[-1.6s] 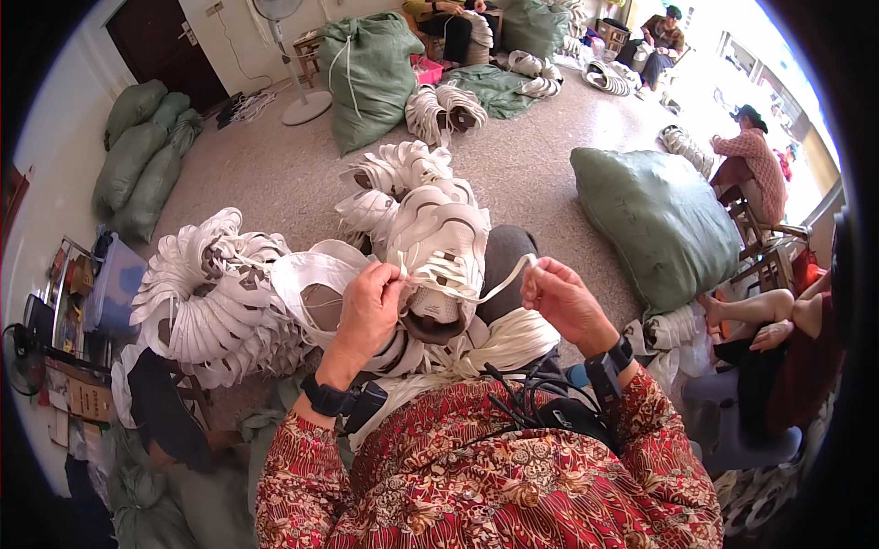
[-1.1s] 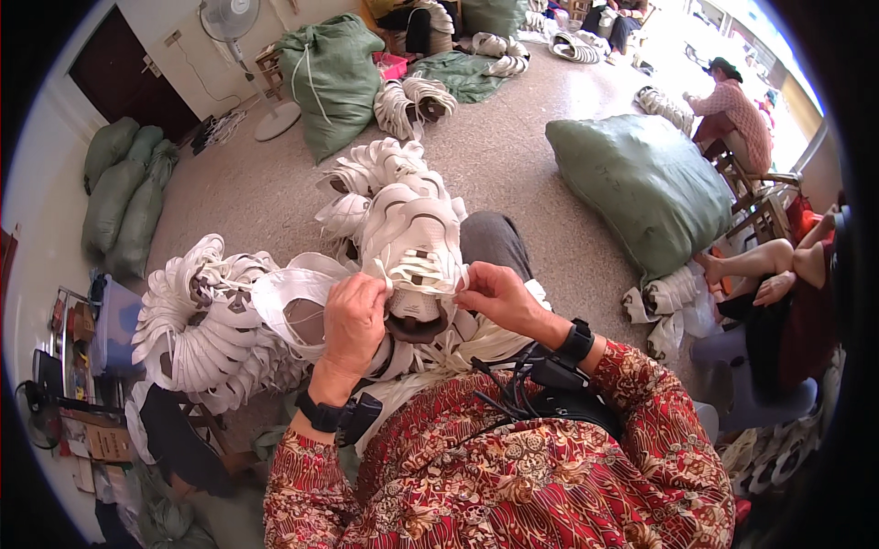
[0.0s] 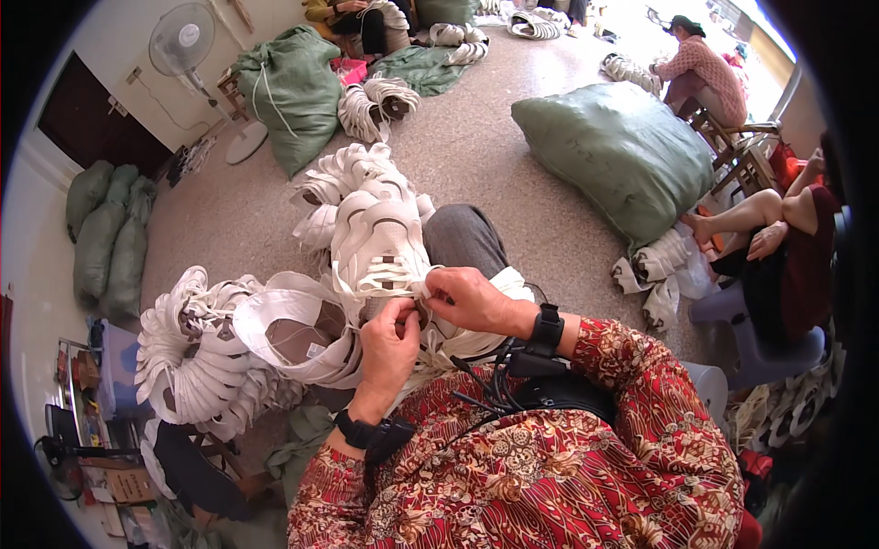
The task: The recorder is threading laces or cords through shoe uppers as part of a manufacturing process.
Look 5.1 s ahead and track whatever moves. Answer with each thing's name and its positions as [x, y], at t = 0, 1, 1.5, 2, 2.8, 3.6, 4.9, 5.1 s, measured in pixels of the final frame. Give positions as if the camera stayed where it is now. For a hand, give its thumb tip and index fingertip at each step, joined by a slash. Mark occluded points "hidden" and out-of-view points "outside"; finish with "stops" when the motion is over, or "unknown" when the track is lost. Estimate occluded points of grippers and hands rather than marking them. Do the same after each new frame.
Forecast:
white shoe upper with brown lining: [385, 272] [380, 269] [376, 271] [366, 258] [376, 270] [379, 269] [388, 288] [374, 276]
white shoelace: [386, 279] [374, 281] [373, 290] [354, 275] [389, 286] [378, 288] [367, 289] [353, 284]
left hand: [417, 313]/[413, 303] [331, 342]/[333, 342] [340, 337]/[328, 332] [361, 301]/[352, 287] [363, 295]/[350, 295] [349, 296]/[348, 289] [328, 295]/[325, 299] [343, 337]/[334, 350]
right hand: [432, 300]/[439, 292] [420, 303]/[428, 287] [419, 279]/[422, 267] [378, 295]/[380, 289] [477, 319]/[483, 315] [424, 316]/[427, 312] [426, 290]/[426, 292] [397, 259]/[396, 273]

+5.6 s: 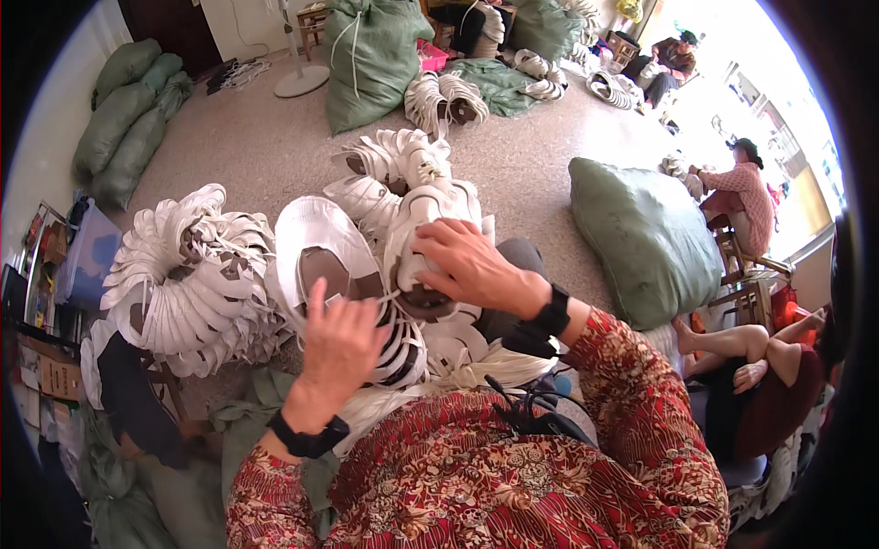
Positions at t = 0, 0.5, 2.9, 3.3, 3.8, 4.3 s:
white shoe upper with brown lining: [325, 261] [456, 284] [456, 284] [456, 284] [456, 284] [448, 287]
white shoelace: hidden hidden [527, 229] [519, 291] [482, 303] [452, 341]
left hand: [387, 329]/[378, 309] [367, 255]/[368, 253] [224, 167]/[224, 165] [270, 309]/[262, 315] [434, 329]/[441, 309] [412, 262]/[419, 238]
right hand: [426, 272]/[416, 251] [508, 307]/[508, 299] [641, 248]/[624, 258] [681, 270]/[675, 274] [541, 277]/[533, 267] [478, 324]/[480, 320]

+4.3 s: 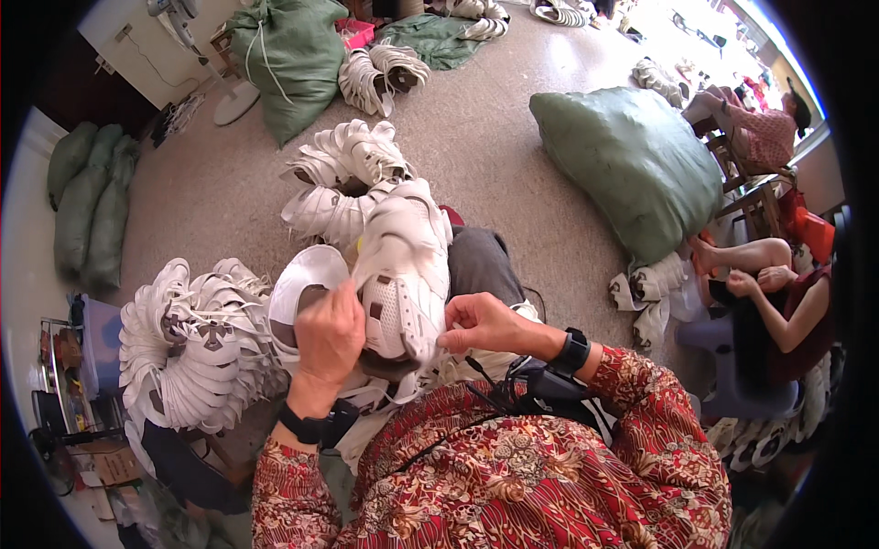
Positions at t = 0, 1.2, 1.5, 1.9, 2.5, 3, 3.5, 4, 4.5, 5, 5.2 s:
white shoe upper with brown lining: [398, 313] [398, 292] [402, 290] [398, 288] [411, 294] [403, 297] [397, 280] [405, 293] stops
white shoelace: [416, 368] [424, 277] [423, 278] [419, 280] hidden hidden hidden hidden [358, 294] [445, 270] [430, 274]
left hand: [353, 300]/[351, 276] [422, 341]/[401, 307] [430, 321]/[424, 294] [436, 326]/[430, 303] [422, 333]/[412, 306] [423, 322]/[419, 308] [391, 303]/[394, 300] [408, 305]/[410, 307] [273, 320]/[282, 341] [430, 349]/[455, 349] [399, 345]/[420, 353]
right hand: [440, 341]/[446, 331] [430, 275]/[427, 278] [431, 283]/[431, 283] [432, 283]/[433, 278] [424, 285]/[422, 281] [414, 290]/[422, 282] [416, 304]/[429, 298] [426, 313]/[443, 304] [422, 288]/[432, 276] [514, 172]/[470, 158] [491, 228]/[477, 221]

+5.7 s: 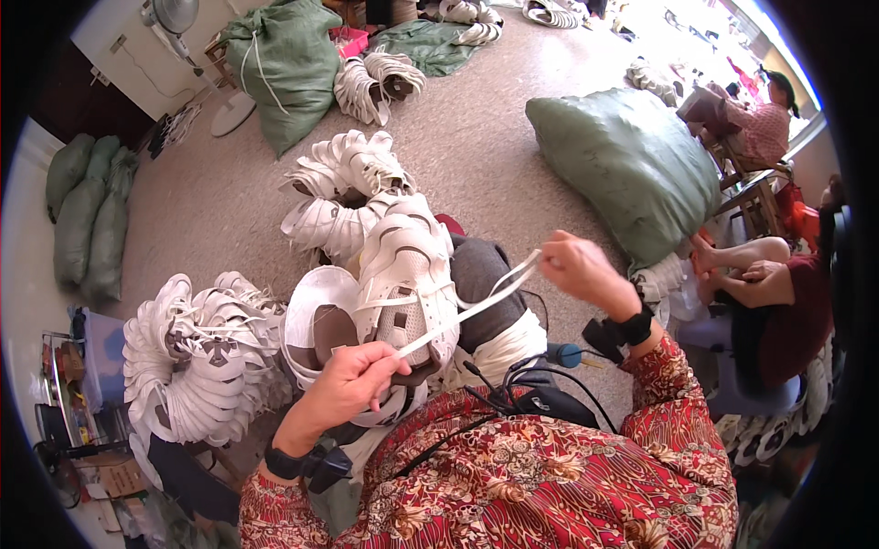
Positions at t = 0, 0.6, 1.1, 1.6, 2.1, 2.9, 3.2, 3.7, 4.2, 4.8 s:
white shoelace: [464, 310] [459, 309] [450, 310] [415, 306] [417, 298] [409, 301] [413, 307] stops
left hand: [397, 359]/[407, 374] [408, 349]/[410, 363] [397, 341]/[402, 354] [407, 332]/[402, 334] [402, 328]/[397, 318] [388, 304]/[395, 273] [399, 328]/[414, 296] [411, 316]/[412, 295] stops
right hand: [545, 259]/[544, 256] [521, 276]/[518, 268] [510, 297]/[507, 292] [435, 328]/[433, 320] [446, 298]/[449, 290] [422, 284]/[419, 291] [429, 288]/[426, 294] [440, 303]/[439, 316] [438, 305]/[439, 320] [435, 308]/[436, 321]

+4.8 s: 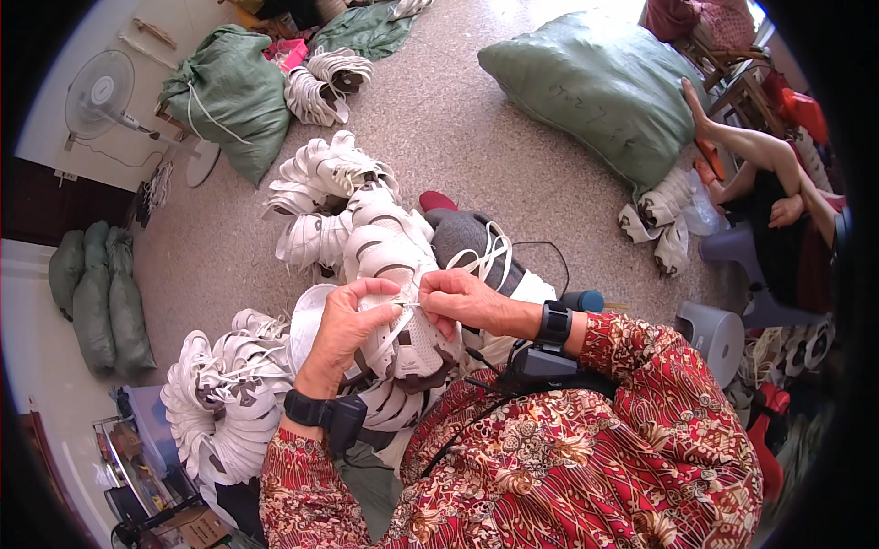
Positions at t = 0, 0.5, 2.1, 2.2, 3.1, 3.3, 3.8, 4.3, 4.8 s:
white shoelace: [409, 303] [409, 304] [381, 303] [380, 302] [399, 279] [412, 270] [427, 276] [424, 280] [422, 283]
left hand: [399, 310]/[398, 291] [400, 310]/[398, 291] [377, 311]/[375, 296] [374, 310]/[372, 296] [350, 317]/[363, 314] [345, 321]/[354, 319] [369, 296]/[369, 299] [384, 318]/[371, 299] [383, 318]/[376, 290]
right hand: [423, 300]/[428, 312] [422, 300]/[427, 313] [328, 273]/[333, 266] [333, 272]/[338, 265] [401, 144]/[390, 156] [466, 155]/[456, 170] [501, 238]/[497, 227] [412, 330]/[406, 316] [423, 351]/[423, 343]

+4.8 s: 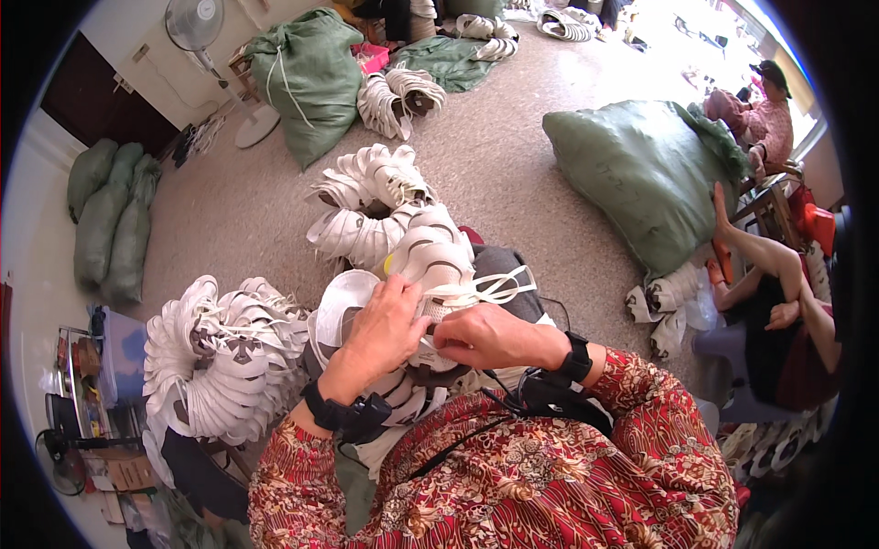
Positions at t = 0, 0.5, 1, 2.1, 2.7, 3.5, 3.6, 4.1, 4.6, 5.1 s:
white shoe upper with brown lining: [433, 307] [434, 305] [431, 305] [441, 301] [451, 300] [463, 272] [468, 274] [456, 303] [462, 288] [465, 290]
left hand: [419, 314]/[420, 288] [404, 311]/[404, 283] [401, 309]/[404, 297] [415, 312]/[407, 309] [442, 318]/[430, 322] [455, 309]/[452, 309] [460, 309]/[456, 312] [450, 302]/[438, 305] [454, 311]/[443, 316] [454, 316]/[445, 318]
right hand: [449, 352]/[450, 345] [441, 340]/[435, 325] [436, 325]/[438, 320] [469, 389]/[472, 408] [499, 286]/[498, 260] [490, 290]/[490, 256] [488, 289]/[488, 257] [480, 281]/[482, 251] [477, 268]/[481, 261] [480, 270]/[483, 261]

